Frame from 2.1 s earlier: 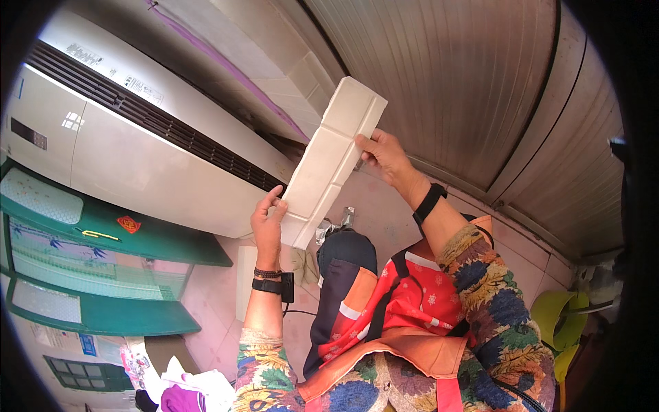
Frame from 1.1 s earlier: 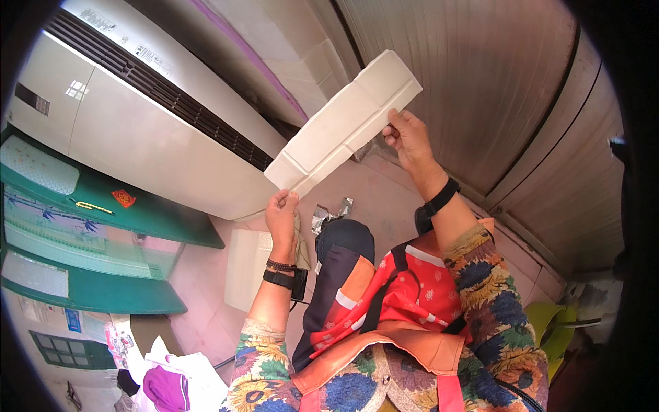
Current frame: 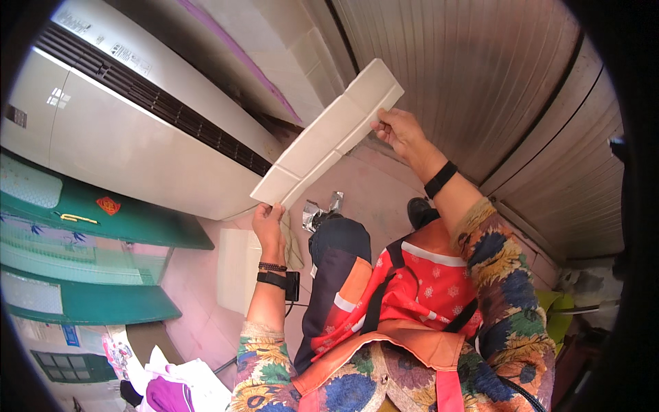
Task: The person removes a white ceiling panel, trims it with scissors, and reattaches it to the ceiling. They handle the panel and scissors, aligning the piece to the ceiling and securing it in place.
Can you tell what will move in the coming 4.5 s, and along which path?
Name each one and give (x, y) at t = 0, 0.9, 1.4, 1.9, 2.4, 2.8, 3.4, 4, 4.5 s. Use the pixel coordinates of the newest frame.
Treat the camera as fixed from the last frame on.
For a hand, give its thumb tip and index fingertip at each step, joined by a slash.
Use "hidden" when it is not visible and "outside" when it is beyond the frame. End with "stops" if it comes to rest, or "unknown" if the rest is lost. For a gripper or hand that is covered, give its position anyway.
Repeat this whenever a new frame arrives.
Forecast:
white brick-pattern panel strip with foil backing: (329, 136) (338, 166) (341, 151) (343, 142) (347, 146) (346, 148) (352, 154) (362, 164) (362, 150)
left hand: (277, 202)/(274, 205) (298, 217)/(299, 221) (308, 203)/(309, 207) (313, 193)/(313, 199) (315, 193)/(315, 198) (305, 184)/(305, 190) (313, 191)/(315, 195) (321, 200)/(319, 198) (312, 207)/(312, 206)
right hand: (379, 108)/(375, 112) (366, 149)/(365, 151) (368, 135)/(366, 137) (368, 124)/(366, 127) (372, 123)/(369, 127) (371, 126)/(370, 128) (384, 129)/(383, 132) (410, 148)/(410, 151) (391, 132)/(391, 139)

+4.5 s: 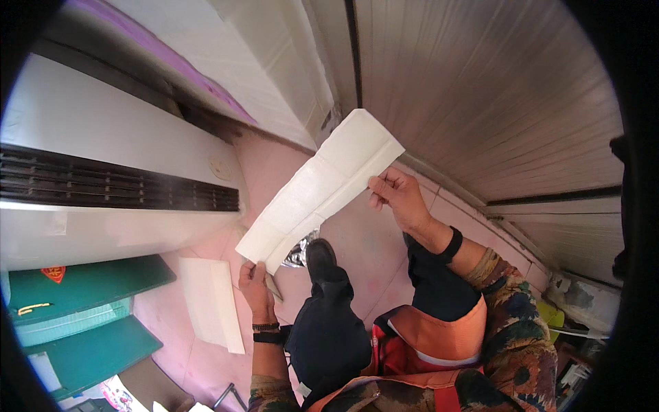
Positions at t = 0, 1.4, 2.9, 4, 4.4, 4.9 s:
white brick-pattern panel strip with foil backing: (321, 188) (404, 160) (400, 179) (400, 121) (484, 104) (382, 166)
left hand: (260, 263)/(259, 261) (258, 293)/(249, 287) (240, 336)/(209, 308) (270, 298)/(256, 286) (246, 314)/(229, 302) (261, 318)/(238, 308)
right hand: (371, 179)/(370, 186) (338, 234)/(330, 236) (416, 204)/(394, 204) (393, 154)/(377, 155) (451, 157)/(426, 145) (373, 218)/(349, 218)

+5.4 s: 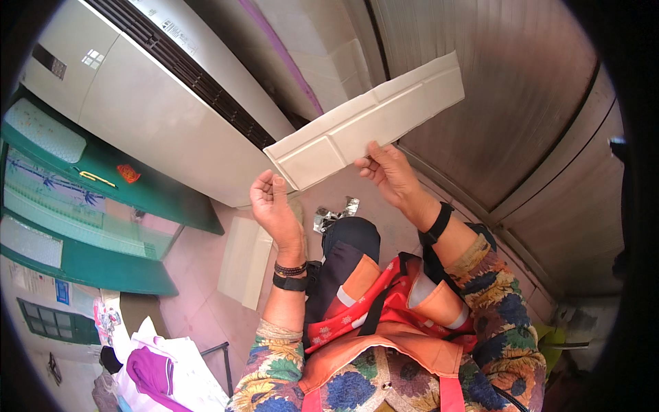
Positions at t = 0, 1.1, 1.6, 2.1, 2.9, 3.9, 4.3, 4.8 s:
white brick-pattern panel strip with foil backing: (366, 122) (356, 122) (336, 127) (335, 133) (384, 173) (346, 203) (315, 237) (308, 165)
left hand: (279, 177)/(271, 172) (244, 201)/(258, 209) (247, 205)/(261, 201) (274, 203)/(277, 206) (273, 222)/(307, 220) (290, 247)/(293, 247) (284, 282)/(292, 282) (195, 394)/(194, 391)
right hand: (372, 141)/(363, 148) (373, 134)/(364, 142) (359, 141)/(356, 150) (358, 145)/(354, 153) (392, 145)/(372, 152) (360, 219)/(351, 215) (329, 246)/(318, 241) (302, 198)/(305, 200)

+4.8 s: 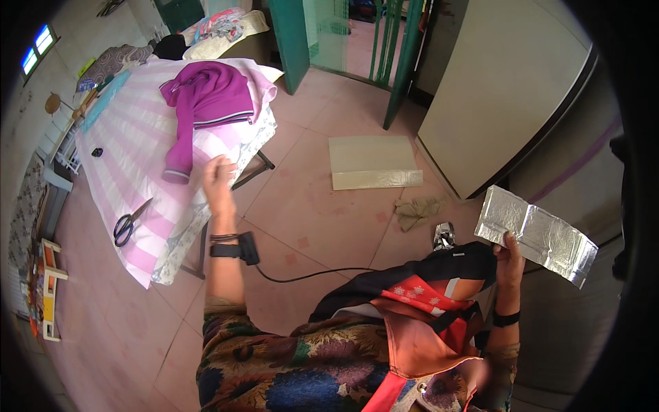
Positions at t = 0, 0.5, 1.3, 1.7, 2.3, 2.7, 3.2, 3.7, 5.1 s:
white brick-pattern panel strip with foil backing: (535, 235) (515, 224) (525, 224) (544, 235) (597, 253) (581, 289) (524, 295) (508, 295) (515, 297)
black-handled scissors: (129, 222) (129, 222) (129, 222) (130, 230) (324, 215) (493, 197) (520, 235) (518, 261) hidden
left hand: (226, 162)/(226, 158) (170, 196)/(155, 195) (147, 202)/(143, 192) (143, 204)/(143, 202) (298, 139)/(304, 133) (476, 218)/(482, 211) (496, 271)/(507, 263) (499, 269)/(503, 263) (496, 262)/(498, 263)
right hand: (511, 234)/(506, 234) (482, 228)/(480, 226) (497, 221)/(492, 219) (514, 224)/(506, 223) (578, 241)/(573, 239) (558, 282)/(556, 283) (501, 292)/(497, 292) (511, 301)/(508, 305) (518, 311)/(525, 303)

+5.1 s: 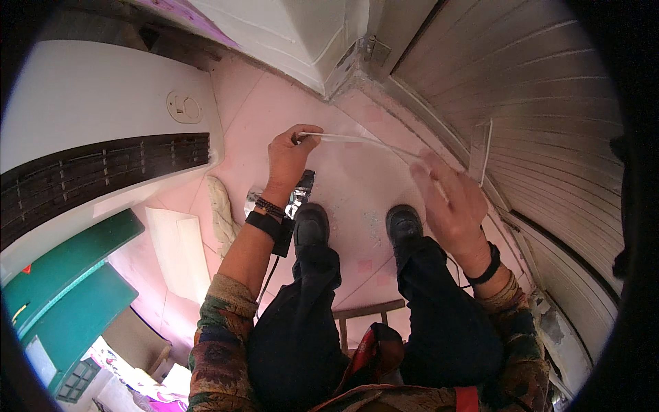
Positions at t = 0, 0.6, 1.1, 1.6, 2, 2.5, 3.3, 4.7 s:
white brick-pattern panel strip with foil backing: (396, 150) (403, 118) (416, 100) (418, 111) (411, 110) (408, 107) (405, 104) (428, 128)
left hand: (315, 141)/(318, 132) (324, 122)/(322, 116) (326, 114)/(324, 110) (341, 130)/(339, 130) (338, 112)/(335, 116) (338, 103)/(334, 106) (333, 95)/(331, 104) (334, 108)/(333, 112)
right hand: (425, 189)/(421, 175) (413, 133)/(409, 117) (424, 117)/(418, 104) (426, 125)/(420, 116) (418, 123)/(410, 112) (415, 121)/(410, 112) (411, 119)/(404, 112) (343, 91)/(350, 86)

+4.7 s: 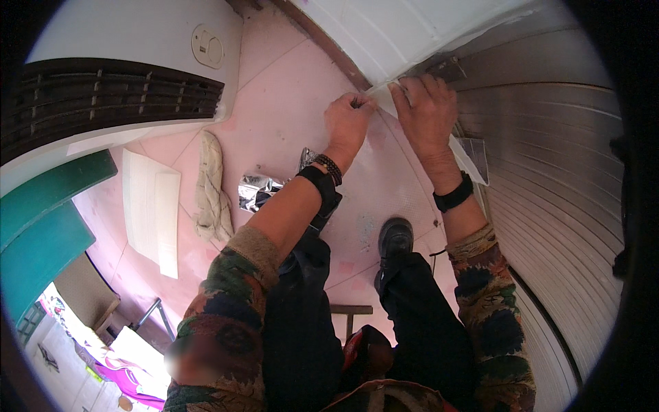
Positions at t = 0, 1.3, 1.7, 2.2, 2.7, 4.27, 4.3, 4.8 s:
right hand: (393, 88)/(403, 86) (395, 91)/(401, 89) (394, 91)/(401, 88) (394, 87)/(403, 85) (390, 88)/(399, 84) (394, 104)/(401, 102) stops

